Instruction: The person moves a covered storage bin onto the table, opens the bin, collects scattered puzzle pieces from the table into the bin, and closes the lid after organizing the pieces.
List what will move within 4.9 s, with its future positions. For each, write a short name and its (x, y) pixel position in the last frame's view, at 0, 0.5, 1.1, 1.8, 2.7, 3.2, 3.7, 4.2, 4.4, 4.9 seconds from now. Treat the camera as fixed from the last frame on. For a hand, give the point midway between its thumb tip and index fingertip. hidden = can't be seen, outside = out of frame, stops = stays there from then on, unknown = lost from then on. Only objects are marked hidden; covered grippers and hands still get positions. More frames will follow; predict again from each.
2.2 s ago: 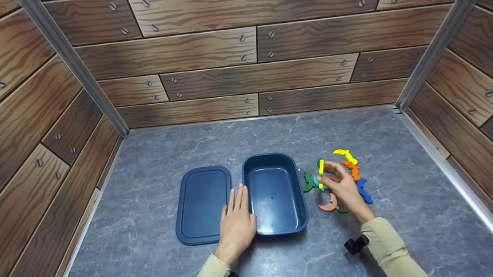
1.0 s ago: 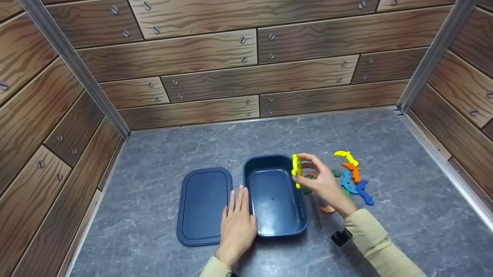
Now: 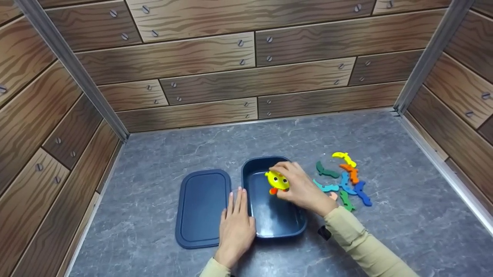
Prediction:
round yellow face puzzle piece: (278, 181) (271, 183) (268, 192) stops
right hand: (280, 182) (273, 184) (272, 186) (285, 179) (308, 176) (308, 185) (308, 187) (309, 190) stops

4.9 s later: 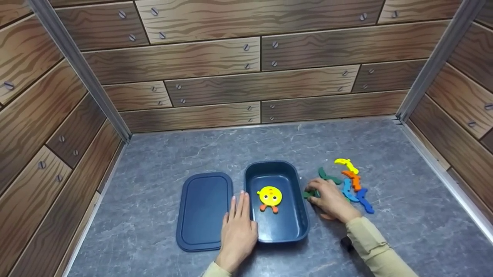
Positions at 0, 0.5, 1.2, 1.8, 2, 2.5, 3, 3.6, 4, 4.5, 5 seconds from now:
curved green puzzle piece: (310, 194) (311, 194) (311, 191) (310, 185) (309, 183) (314, 178) (320, 171) (320, 169) (317, 166) (310, 166) (295, 170)
right hand: (312, 197) (311, 196) (311, 194) (314, 188) (314, 186) (319, 181) (326, 173) (326, 170) (324, 169) (317, 171) (303, 176)

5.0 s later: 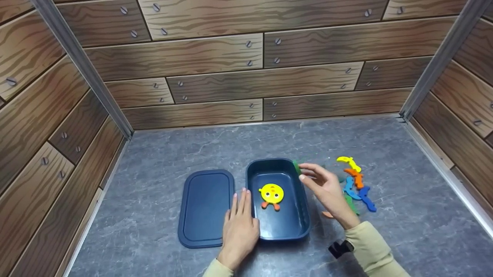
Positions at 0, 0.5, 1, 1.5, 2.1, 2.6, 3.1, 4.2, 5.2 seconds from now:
curved green puzzle piece: (297, 168) (284, 176) (274, 185) (271, 189) (266, 194) (265, 201) stops
right hand: (306, 174) (293, 180) (284, 187) (280, 191) (275, 195) (278, 193) (302, 185) (329, 197) (329, 197)

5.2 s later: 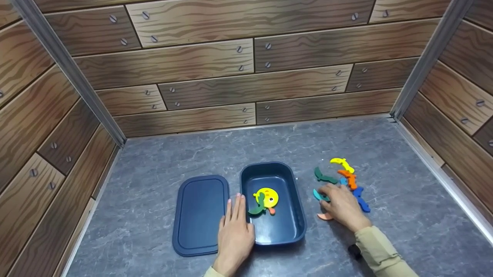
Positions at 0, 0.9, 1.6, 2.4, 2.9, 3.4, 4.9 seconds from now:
curved turquoise puzzle piece: (320, 196) (321, 193) (323, 181) (327, 172) (321, 169) (312, 166) (269, 180)
right hand: (323, 199) (324, 196) (328, 183) (331, 176) (328, 169) (320, 167) (277, 184)

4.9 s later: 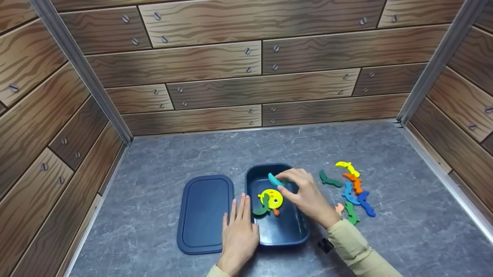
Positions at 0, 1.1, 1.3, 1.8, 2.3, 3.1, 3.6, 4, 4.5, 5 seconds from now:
curved turquoise puzzle piece: (275, 181) (266, 188) (265, 189) (264, 190) (276, 195) stops
right hand: (282, 186) (274, 193) (273, 193) (272, 194) (273, 194) (288, 188) (300, 183) (306, 181) (317, 180) (324, 181)

